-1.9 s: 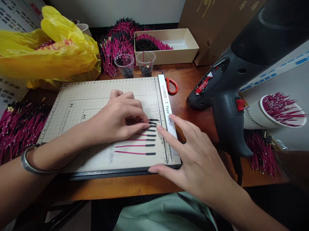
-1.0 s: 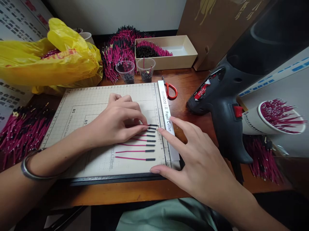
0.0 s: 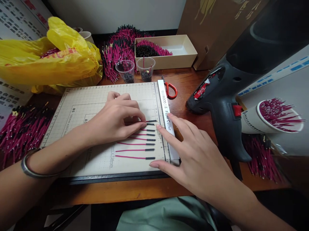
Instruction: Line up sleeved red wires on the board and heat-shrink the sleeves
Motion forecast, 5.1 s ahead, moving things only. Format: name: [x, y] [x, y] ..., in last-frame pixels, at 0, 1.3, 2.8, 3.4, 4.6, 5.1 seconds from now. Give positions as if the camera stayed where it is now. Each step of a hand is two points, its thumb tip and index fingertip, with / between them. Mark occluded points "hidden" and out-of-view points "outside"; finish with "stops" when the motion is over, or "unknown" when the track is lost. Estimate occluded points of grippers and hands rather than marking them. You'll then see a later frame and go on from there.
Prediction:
right hand: [151, 160]/[157, 127] [150, 160]/[157, 126] [148, 159]/[156, 126] [148, 159]/[157, 126] [148, 160]/[157, 126] [153, 150]/[160, 120]

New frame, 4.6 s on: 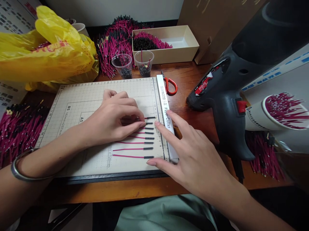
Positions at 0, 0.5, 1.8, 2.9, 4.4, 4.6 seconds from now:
left hand: [145, 123]/[140, 125] [147, 118]/[143, 119] [146, 118]/[142, 121] [146, 118]/[142, 121] [147, 122]/[142, 125] [147, 123]/[142, 126]
right hand: [147, 160]/[156, 123] [151, 149]/[159, 117] [149, 150]/[156, 119] [150, 151]/[156, 120] [151, 155]/[156, 125] [151, 156]/[155, 125]

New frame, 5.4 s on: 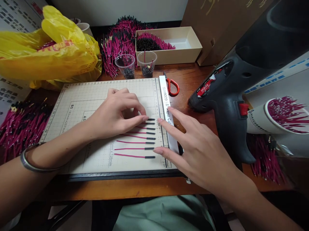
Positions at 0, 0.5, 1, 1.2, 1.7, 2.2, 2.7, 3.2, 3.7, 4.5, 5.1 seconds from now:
left hand: [148, 117]/[141, 120] [148, 117]/[143, 121] [148, 117]/[144, 120] [149, 118]/[145, 121] [149, 118]/[143, 121] [149, 120]/[143, 122] [148, 126]/[144, 129] [148, 125]/[144, 128] [147, 116]/[143, 120] stops
right hand: [155, 147]/[158, 120] [154, 147]/[157, 121] [153, 146]/[158, 121] [153, 149]/[157, 121] [152, 149]/[157, 121] [152, 155]/[157, 125] [154, 163]/[157, 130] [155, 159]/[158, 127] [153, 149]/[157, 121] [152, 150]/[157, 120] [151, 151]/[158, 120]

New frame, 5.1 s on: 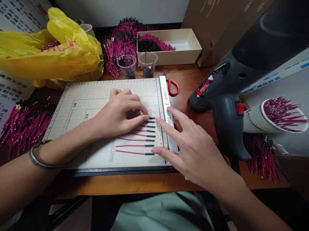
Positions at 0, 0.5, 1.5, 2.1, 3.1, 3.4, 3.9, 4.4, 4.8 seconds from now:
red wire with black sleeve: [150, 118] [143, 119] stops
red wire with black sleeve: [136, 146] [136, 146] [146, 146] [148, 145] [146, 145] stops
red wire with black sleeve: [136, 153] [136, 153] [136, 153] [136, 153] [136, 153] [136, 153] [136, 153] [136, 153] [146, 156]
left hand: [149, 116]/[145, 118] [142, 124]/[136, 127] [141, 143]/[141, 144] [144, 144]/[143, 148] [140, 143]/[141, 147] [141, 142]/[141, 148] [141, 142]/[141, 148] [142, 142]/[142, 147] [141, 152]/[141, 154]
right hand: [151, 148]/[158, 118] [218, 131]/[239, 112] [154, 172]/[155, 147] [153, 174]/[154, 148] [154, 173]/[157, 148] [153, 174]/[157, 148] [154, 174]/[156, 148] [153, 175]/[156, 148] [155, 181]/[159, 154]

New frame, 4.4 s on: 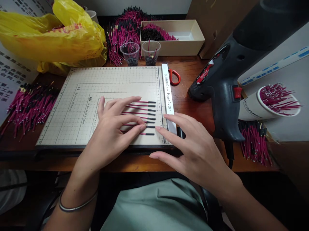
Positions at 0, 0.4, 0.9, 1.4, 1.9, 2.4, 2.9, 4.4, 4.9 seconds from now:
black heat gun: [248, 49] [248, 49] [248, 49] [248, 49] [248, 49] [248, 49] [266, 25] hidden hidden
red wire with black sleeve: [145, 134] [147, 134] [146, 133] [147, 133] [147, 133] [146, 133] [138, 131] stops
left hand: [143, 122]/[143, 128] [142, 131]/[142, 134] [141, 129]/[142, 135] [142, 129]/[143, 136] [142, 129]/[143, 135] [143, 130]/[143, 136] [138, 122]/[139, 116] [96, 101]/[102, 118] [111, 111]/[102, 132]
right hand: [153, 151]/[157, 128] [155, 156]/[159, 133] [154, 159]/[159, 135] [153, 159]/[158, 135] [152, 159]/[157, 135] [158, 159]/[162, 134] [216, 107]/[239, 75] unknown

